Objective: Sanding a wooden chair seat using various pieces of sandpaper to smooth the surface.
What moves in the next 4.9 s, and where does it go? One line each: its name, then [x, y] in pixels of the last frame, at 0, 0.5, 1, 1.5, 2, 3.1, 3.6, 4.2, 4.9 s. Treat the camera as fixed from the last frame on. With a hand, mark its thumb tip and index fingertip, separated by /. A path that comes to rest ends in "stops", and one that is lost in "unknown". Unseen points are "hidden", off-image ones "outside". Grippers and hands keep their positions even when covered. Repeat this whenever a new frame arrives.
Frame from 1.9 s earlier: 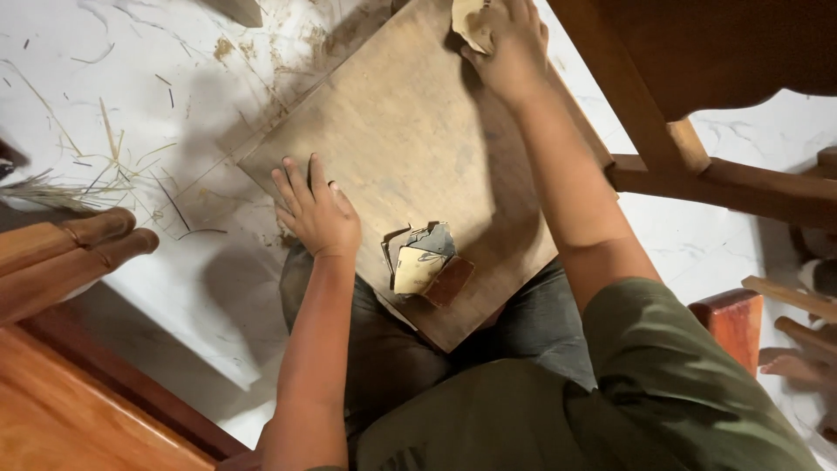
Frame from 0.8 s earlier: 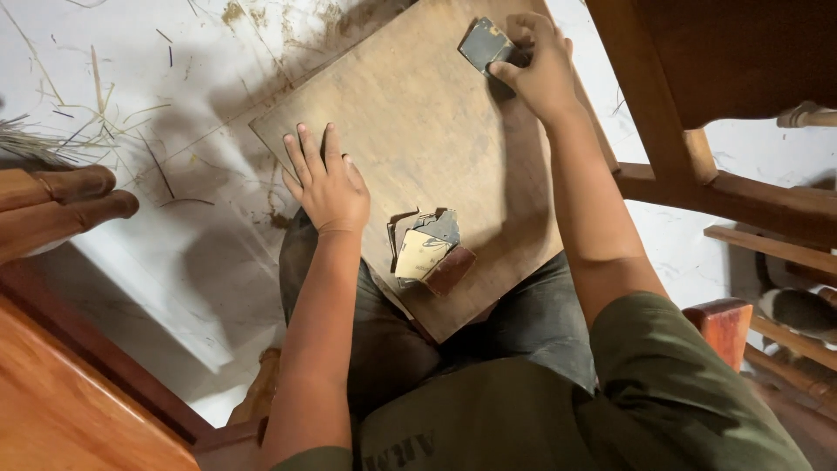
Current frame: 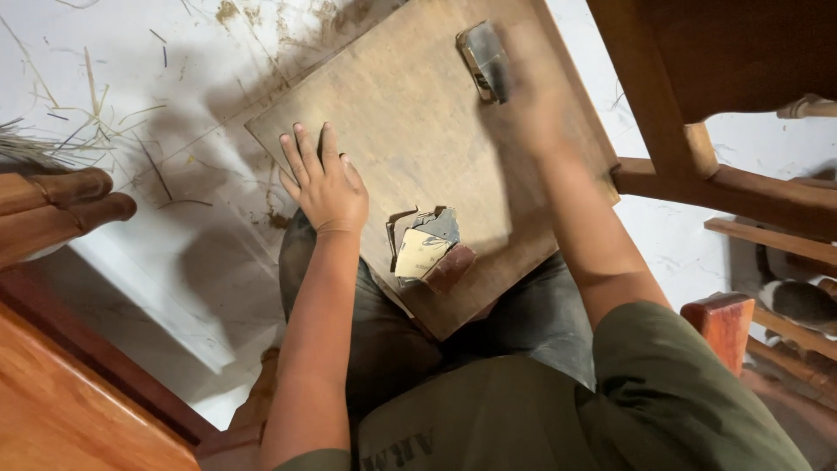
folded grey sandpaper with yellow backing: [484, 62] [480, 22] outside hidden hidden [600, 179] [588, 156] [608, 183] [591, 203]
left hand: [343, 159]/[328, 127] [343, 156]/[328, 126] [343, 157]/[330, 125] [343, 155]/[329, 124] [345, 158]/[332, 126] [347, 151]/[333, 124] [353, 161]/[336, 131] [361, 156]/[337, 125] [353, 164]/[345, 127]

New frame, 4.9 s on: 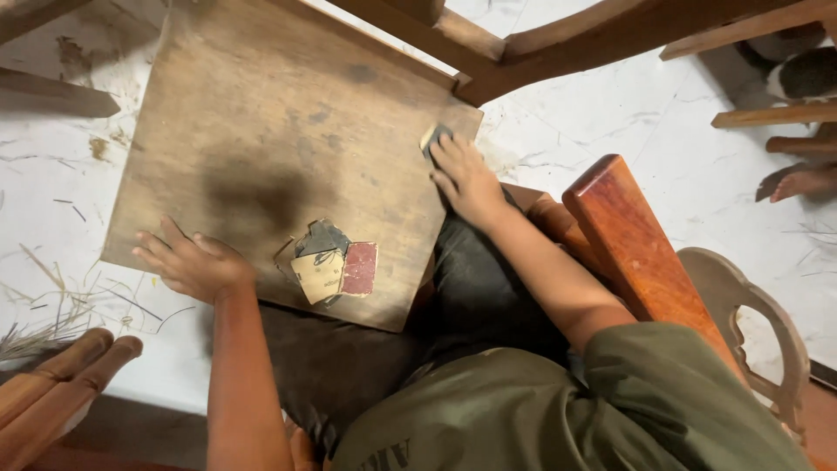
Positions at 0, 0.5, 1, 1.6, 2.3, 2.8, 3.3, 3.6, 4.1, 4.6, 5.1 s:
folded grey sandpaper with yellow backing: [438, 144] [382, 81] [348, 152] [417, 116] [345, 61] [324, 69] [269, 60] [417, 87] [397, 88] [378, 98] [331, 113]
wooden chair with unvarnished seat: [296, 157] [296, 157] [284, 166] [280, 162] [279, 168] [279, 168] [284, 173] [283, 166] stops
left hand: [195, 243]/[163, 218] [200, 243]/[169, 219] [385, 176]/[357, 150] [428, 148]/[421, 124] [348, 79]/[341, 69] [324, 89]/[329, 100] [284, 57]/[268, 53] [430, 111]/[427, 83] [413, 124]/[413, 85] [404, 140]/[396, 101] [347, 138]/[344, 113]
right hand: [428, 175]/[432, 143] [372, 122]/[368, 93] [412, 72]/[394, 51] [456, 32]/outside [441, 7]/outside [445, 10]/outside [448, 11]/outside [446, 5]/outside [450, 7]/outside [447, 6]/[444, 4] [448, 7]/[451, 7]

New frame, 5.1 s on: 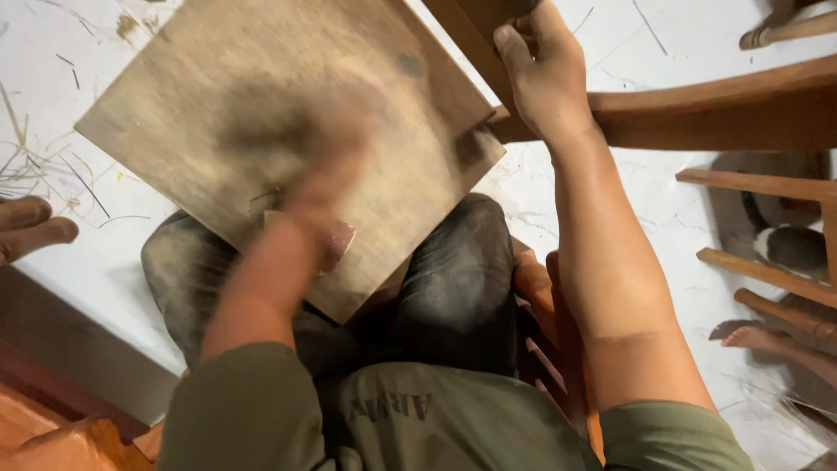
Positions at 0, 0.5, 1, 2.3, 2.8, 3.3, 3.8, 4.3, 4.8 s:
folded grey sandpaper with yellow backing: [360, 89] [363, 125] [381, 108] [442, 183] [351, 103] [349, 122] [316, 78] [292, 63] [298, 54]
wooden chair with unvarnished seat: [297, 120] [297, 122] [302, 123] [309, 134] [306, 127] [307, 127] [305, 125] [287, 132] [285, 131]
left hand: [365, 119]/[372, 94] [355, 132]/[360, 125] [394, 128]/[395, 108] [443, 216]/[475, 184] [361, 116]/[359, 100] [346, 133]/[354, 120] [350, 94]/[336, 81] [331, 88]/[304, 55] [323, 74]/[303, 41]
right hand: [506, 34]/[509, 36] [504, 34]/[512, 40] [505, 35]/[505, 41] [508, 38]/[524, 62] [500, 43]/[524, 57] [496, 58]/[510, 67] [511, 36]/[517, 40] [505, 35]/[498, 39] [506, 33]/[502, 43]

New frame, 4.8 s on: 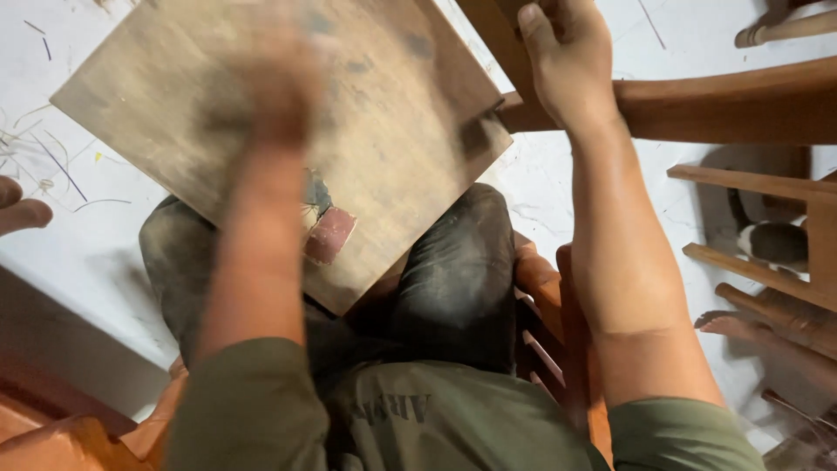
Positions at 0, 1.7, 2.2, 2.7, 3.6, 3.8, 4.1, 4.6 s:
folded grey sandpaper with yellow backing: [298, 26] outside [220, 15] [274, 32] [285, 56] [285, 56] [285, 56] [264, 70]
wooden chair with unvarnished seat: [290, 107] [295, 90] [292, 103] [297, 106] [299, 116] [310, 109] [311, 118] [317, 133]
left hand: [326, 50]/[305, 12] outside [263, 40]/[229, 8] [307, 65]/[291, 25] [167, 77]/[108, 42] [129, 70]/[101, 62] [134, 101]/[111, 100] [179, 106]/[118, 75]
right hand: [532, 8]/[527, 18] outside outside/[530, 4] outside/[538, 9] [532, 2]/[532, 24] [517, 15]/[525, 25] [505, 21]/[519, 26] [268, 111]/[270, 61]

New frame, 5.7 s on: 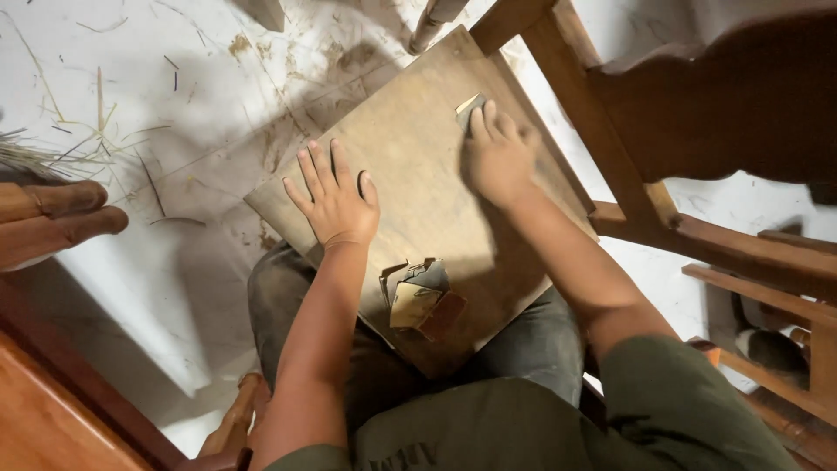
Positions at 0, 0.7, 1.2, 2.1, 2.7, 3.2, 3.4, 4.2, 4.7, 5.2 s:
folded grey sandpaper with yellow backing: [484, 120] [435, 36] [448, 30] [467, 51] [526, 136] [546, 168] [506, 83] [550, 154] [497, 103] [477, 74]
right hand: [474, 143]/[474, 109] [408, 61]/[426, 20] [415, 62]/[439, 17] [444, 88]/[458, 43] [497, 158]/[518, 123] [517, 184]/[539, 154] [475, 115]/[501, 80] [523, 168]/[541, 138] [470, 130]/[490, 94] [452, 102]/[467, 64]

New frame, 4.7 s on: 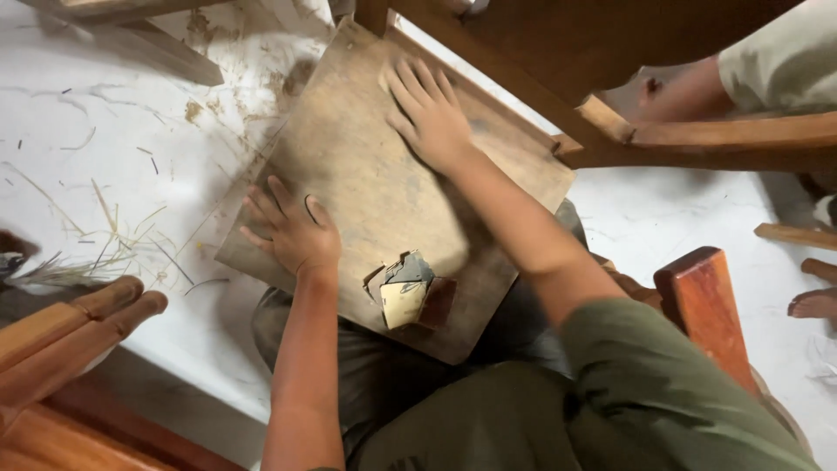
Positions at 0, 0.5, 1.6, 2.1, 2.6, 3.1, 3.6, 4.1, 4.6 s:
folded grey sandpaper with yellow backing: [408, 82] [372, 63] [330, 43] [473, 206] [322, 134] [385, 199] [440, 249] [299, 149] [396, 214]
left hand: [312, 200]/[272, 180] [309, 200]/[270, 180] [308, 201]/[271, 182] [316, 217]/[282, 197] [321, 229]/[294, 207] [311, 230]/[285, 209] stops
right hand: [389, 121]/[395, 77] [357, 102]/[357, 59] [306, 86]/[307, 37] [451, 239]/[450, 202] [316, 168]/[300, 139] [369, 237]/[356, 204] [423, 272]/[409, 242] [291, 187]/[273, 157] [383, 247]/[369, 212]

